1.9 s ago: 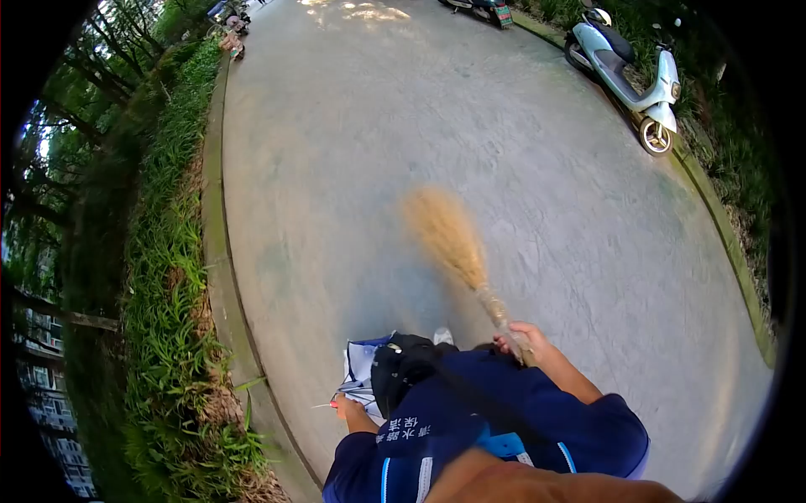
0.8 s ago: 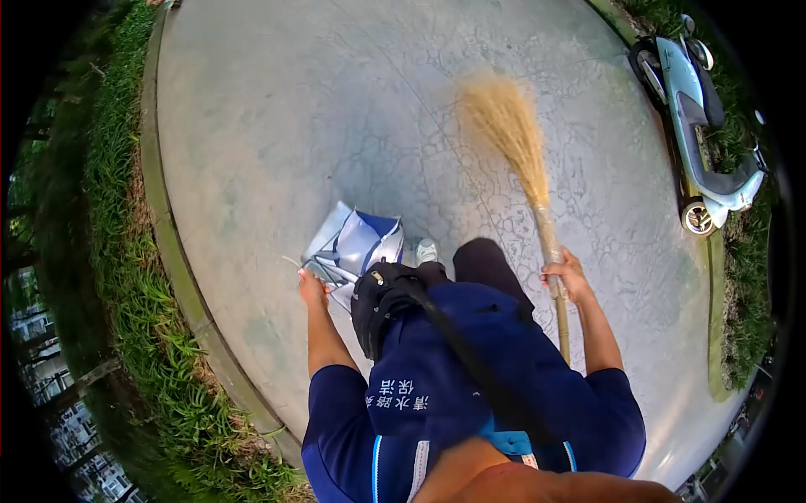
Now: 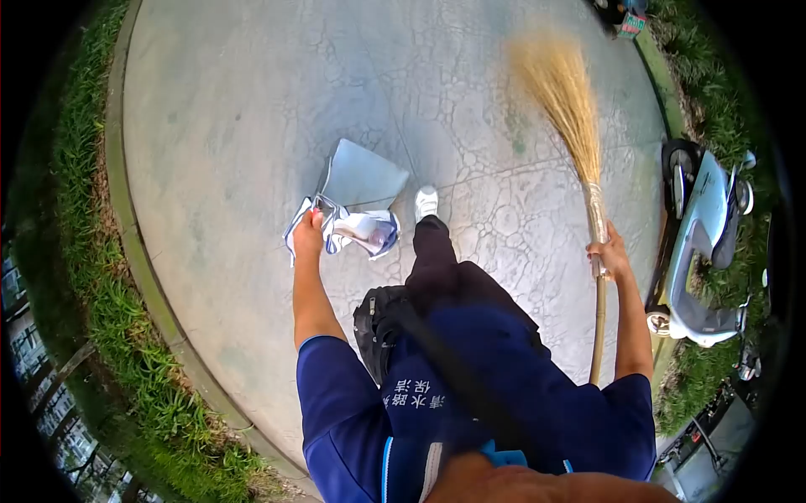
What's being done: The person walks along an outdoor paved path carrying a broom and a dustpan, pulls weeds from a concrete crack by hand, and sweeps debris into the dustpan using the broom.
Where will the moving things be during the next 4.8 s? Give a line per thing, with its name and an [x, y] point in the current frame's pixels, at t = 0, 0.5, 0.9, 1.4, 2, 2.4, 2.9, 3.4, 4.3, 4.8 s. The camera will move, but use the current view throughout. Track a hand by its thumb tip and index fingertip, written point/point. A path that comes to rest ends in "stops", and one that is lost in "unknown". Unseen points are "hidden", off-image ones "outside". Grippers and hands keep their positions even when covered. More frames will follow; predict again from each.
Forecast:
straw broom: [589, 176] [547, 169] [509, 42] outside hidden hidden hidden hidden hidden hidden
metal dustpan with blue and white bag: [360, 195] [335, 174] [330, 100] [278, 11] outside outside hidden hidden hidden hidden
left hand: [320, 215]/[313, 215] [326, 187]/[320, 193] [276, 115]/[271, 130] [230, 32]/[224, 44] outside outside unknown
right hand: [591, 250]/[595, 225] [627, 210]/[604, 171] [572, 88]/[559, 69] outside unknown

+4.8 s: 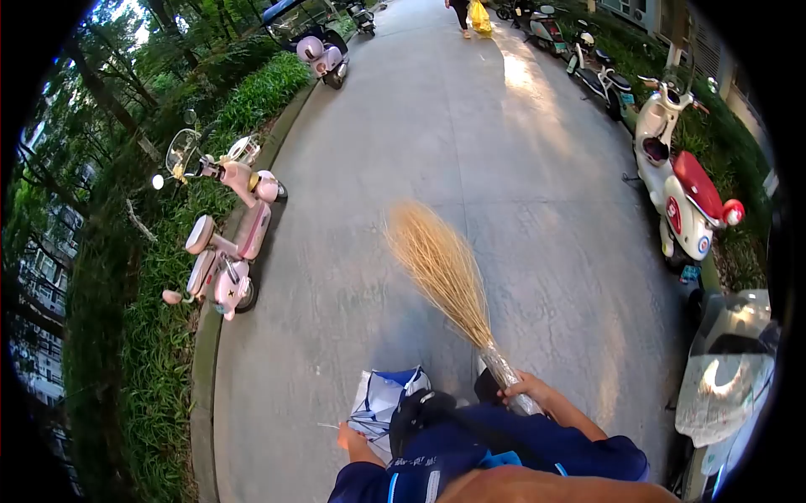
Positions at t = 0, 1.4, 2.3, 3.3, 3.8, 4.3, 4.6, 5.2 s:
straw broom: [482, 340] [401, 71] [411, 33] [424, 17] [418, 11] [435, 10] [441, 7] [443, 8]
metal dustpan with blue and white bag: [382, 400] [363, 110] [381, 60] [394, 37] [398, 27] [407, 22] [414, 16] [421, 17]
left hand: [340, 419]/[349, 424] [341, 114]/[343, 114] [363, 61]/[366, 61] [380, 35]/[383, 36] [388, 26]/[390, 26] [398, 20]/[396, 22] [406, 14]/[404, 16] [417, 17]/[415, 18]
right hand: [506, 390]/[498, 375] [410, 76]/[409, 79] [412, 34]/[413, 37] [422, 18]/[423, 19] [419, 11]/[420, 13] [434, 9]/[436, 10] [440, 7]/[443, 8] [447, 6]/[446, 6]

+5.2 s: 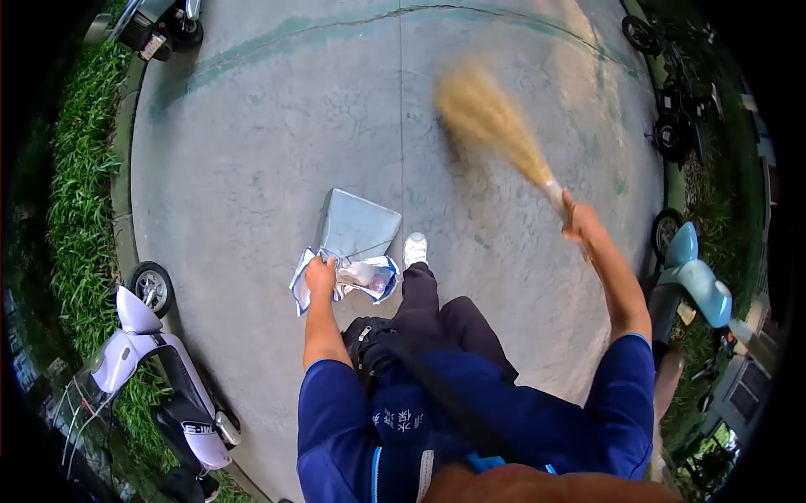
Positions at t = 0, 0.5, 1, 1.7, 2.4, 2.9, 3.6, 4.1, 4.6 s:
straw broom: [542, 176] [591, 145] outside outside outside hidden hidden hidden hidden
metal dustpan with blue and white bag: [358, 239] [355, 156] [347, 38] outside outside outside outside hidden hidden
left hand: [332, 260]/[323, 265] [320, 175]/[308, 185] [322, 53]/[312, 63] outside outside outside unknown
right hand: [571, 233]/[566, 194] [647, 187]/[626, 152] outside outside outside unknown

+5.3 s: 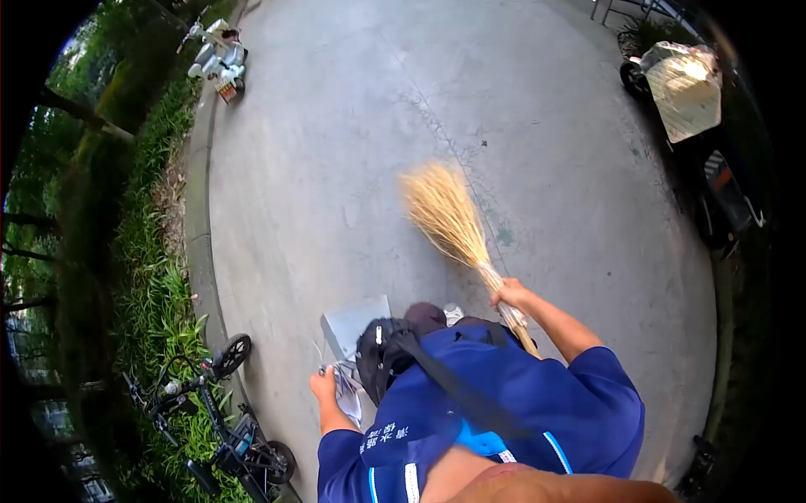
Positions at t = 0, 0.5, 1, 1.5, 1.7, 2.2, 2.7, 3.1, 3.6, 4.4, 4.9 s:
straw broom: [480, 259] [477, 149] [411, 94] [393, 47] [369, 52] [367, 30] outside outside outside outside outside
metal dustpan with blue and white bag: [350, 332] [318, 191] [313, 119] [302, 108] [300, 104] [290, 87] [280, 52] [277, 34] [284, 19] [280, 5] [279, 6]
left hand: [332, 367]/[324, 377] [286, 217]/[276, 228] [277, 133]/[268, 142] [287, 118]/[281, 124] [293, 111]/[287, 117] [281, 91]/[277, 96] [264, 58]/[261, 63] [268, 37]/[266, 41] [272, 22]/[270, 25] [278, 7]/[278, 9] [280, 5]/[281, 6]
right hand: [493, 304]/[493, 294] [472, 173]/[479, 172] [418, 105]/[422, 106] [403, 47]/[404, 40] [383, 41]/[381, 41] [379, 9]/[376, 15] outside outside outside outside outside

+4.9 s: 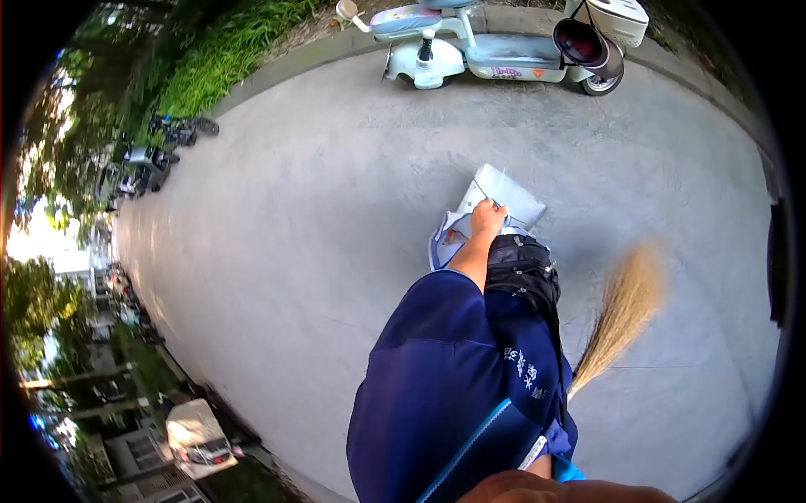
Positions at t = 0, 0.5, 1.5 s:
straw broom: [583, 375] [598, 361] [733, 335]
metal dustpan with blue and white bag: [501, 204] [530, 222] [713, 198]
left hand: [505, 206]/[492, 210] [516, 213]/[512, 219] [711, 171]/[702, 171]
right hand: [549, 412]/[566, 399] [565, 393]/[582, 382] [722, 342]/[720, 344]

